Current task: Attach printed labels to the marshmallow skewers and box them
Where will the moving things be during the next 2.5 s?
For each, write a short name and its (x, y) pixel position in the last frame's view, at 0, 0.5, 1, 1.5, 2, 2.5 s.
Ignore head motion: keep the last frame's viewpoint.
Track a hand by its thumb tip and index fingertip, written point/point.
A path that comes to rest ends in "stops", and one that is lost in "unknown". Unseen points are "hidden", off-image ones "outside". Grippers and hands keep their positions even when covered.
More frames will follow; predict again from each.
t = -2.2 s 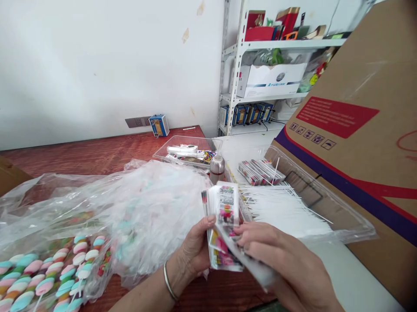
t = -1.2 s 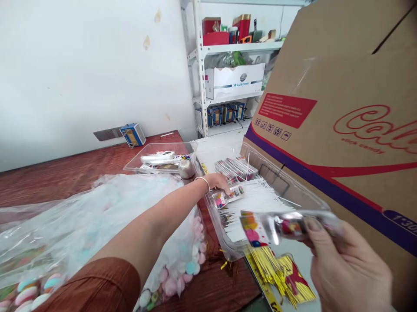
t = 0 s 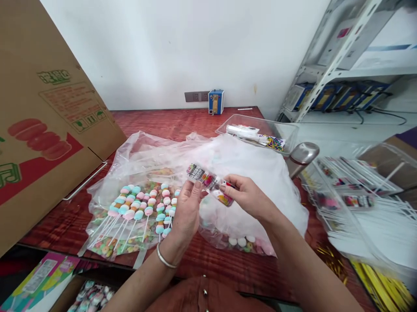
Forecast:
thin stack of printed wrappers: (210, 184) (218, 194) (216, 190) stops
single printed wrapper: hidden hidden (224, 197) (220, 198) (220, 200) (214, 200)
left hand: (202, 181)/(204, 178) (211, 196)/(201, 182) (230, 209)/(234, 201) (226, 193)/(224, 197) (223, 197)/(221, 198) (208, 193)/(209, 196)
right hand: (220, 188)/(219, 193) (232, 198)/(232, 190) (236, 195)/(227, 192) (235, 197)/(234, 202) (230, 201)/(232, 207) (224, 209)/(223, 199)

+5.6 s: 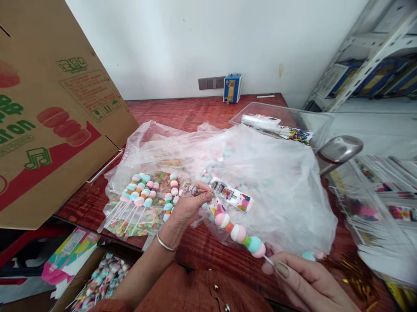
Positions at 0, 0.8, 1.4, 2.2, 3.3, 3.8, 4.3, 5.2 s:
single printed wrapper: (199, 196) (216, 189) (215, 190) (234, 199) (222, 190) (222, 191) stops
marshmallow skewer: (239, 235) (237, 233) (260, 222) (264, 188) (258, 225) (264, 230) (262, 225) (262, 224)
left hand: (212, 193)/(209, 195) (224, 184)/(223, 187) (217, 184)/(217, 184) (237, 196)/(234, 196) (225, 187)/(221, 190) (225, 189)/(221, 191) (226, 190)/(223, 191) (227, 191)/(224, 194)
right hand: (276, 261)/(264, 276) (267, 261)/(257, 270) (283, 255)/(274, 267) (255, 213)/(250, 212) (281, 259)/(268, 244) (289, 259)/(272, 256) (283, 256)/(269, 246) (279, 253)/(264, 245)

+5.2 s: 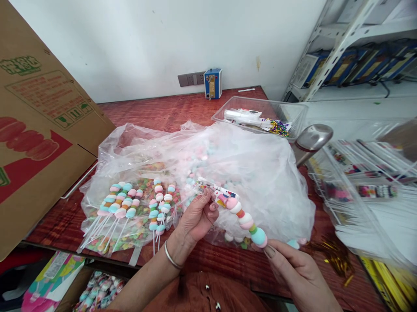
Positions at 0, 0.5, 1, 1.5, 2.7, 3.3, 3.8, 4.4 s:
single printed wrapper: (208, 192) (208, 193) (210, 193) (208, 188) (208, 185) (211, 190) (210, 185) (209, 182)
marshmallow skewer: (246, 221) (241, 221) (232, 212) (225, 210) (227, 207) (226, 207) (224, 207) (222, 207)
left hand: (209, 192)/(208, 195) (213, 193)/(212, 194) (214, 188)/(221, 191) (212, 184)/(219, 189) (211, 179)/(221, 188) (215, 181)/(228, 193) (217, 180)/(222, 183) (217, 178)/(224, 177)
right hand: (263, 248)/(250, 241) (264, 253)/(253, 243) (248, 242)/(244, 229) (238, 240)/(234, 232) (242, 223)/(237, 236) (238, 231)/(235, 225) (237, 226)/(230, 239) (238, 227)/(227, 240)

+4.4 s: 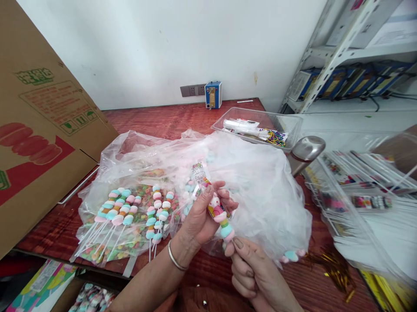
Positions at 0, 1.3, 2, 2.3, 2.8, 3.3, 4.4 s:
single printed wrapper: (207, 189) (212, 194) (213, 195) (217, 197) (216, 197) (219, 200) (227, 201)
marshmallow skewer: (220, 215) (222, 212) (221, 210) (223, 204) (220, 208) (220, 202) (227, 201)
left hand: (215, 186)/(221, 185) (218, 181)/(222, 190) (213, 185)/(226, 193) (225, 190)/(224, 190) (219, 187)/(223, 190) (227, 195)/(226, 190) (243, 224)/(251, 221)
right hand: (235, 235)/(224, 249) (244, 243)/(232, 250) (240, 243)/(234, 232) (239, 240)/(235, 234) (238, 241)/(231, 249) (238, 239)/(232, 245) (248, 229)/(242, 238)

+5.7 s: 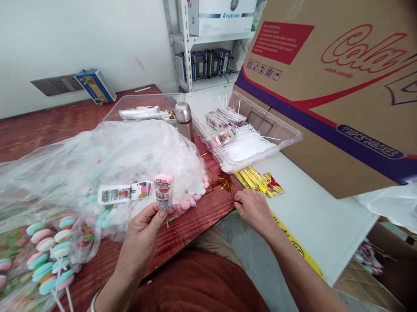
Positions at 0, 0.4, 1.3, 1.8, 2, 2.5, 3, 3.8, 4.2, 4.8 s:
single printed wrapper: (164, 192) (188, 206) (178, 200) (156, 187) (155, 189) (163, 190) (159, 191) (134, 225) (59, 265) hidden
marshmallow skewer: (164, 192) (188, 206) (178, 200) (156, 187) (155, 189) (163, 190) (159, 191) (134, 225) (59, 265) hidden
gold twist tie: (233, 198) (218, 202) (164, 216) (155, 210) (154, 213) (153, 217) (152, 218) hidden hidden hidden
left hand: (167, 210)/(169, 207) (168, 216)/(177, 214) (156, 223)/(164, 210) (151, 208)/(157, 209) (150, 210)/(155, 209) (151, 216)/(158, 204) (148, 211)/(162, 205) (98, 258)/(144, 234) (33, 286)/(56, 265) outside
right hand: (239, 200)/(237, 203) (233, 195)/(232, 202) (167, 221)/(162, 220) (158, 207)/(161, 204) (154, 210)/(158, 216) (157, 211)/(160, 219) (151, 215)/(154, 218) (145, 227)/(152, 230) (101, 255)/(103, 254) (140, 185)/(142, 187)

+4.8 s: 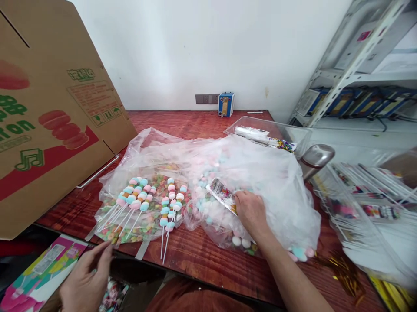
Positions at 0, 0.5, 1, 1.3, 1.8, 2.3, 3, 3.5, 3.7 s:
single printed wrapper: (225, 198) (234, 201) (244, 207) (243, 210) (238, 210) (241, 213) (234, 213) (180, 211) (182, 211)
left hand: (126, 243)/(124, 236) (245, 199)/(248, 194) (245, 201)/(240, 203) (241, 203)/(236, 206) (233, 200)/(232, 201) (238, 203)/(235, 204) (235, 207)/(230, 206) (179, 199)/(178, 199) (184, 204)/(182, 199)
right hand: (236, 196)/(235, 199) (250, 198)/(243, 199) (261, 211)/(264, 226) (271, 211)/(261, 217) (279, 226)/(272, 214) (259, 226)/(251, 226) (261, 233)/(256, 228) (207, 224)/(204, 211) (197, 223)/(189, 216)

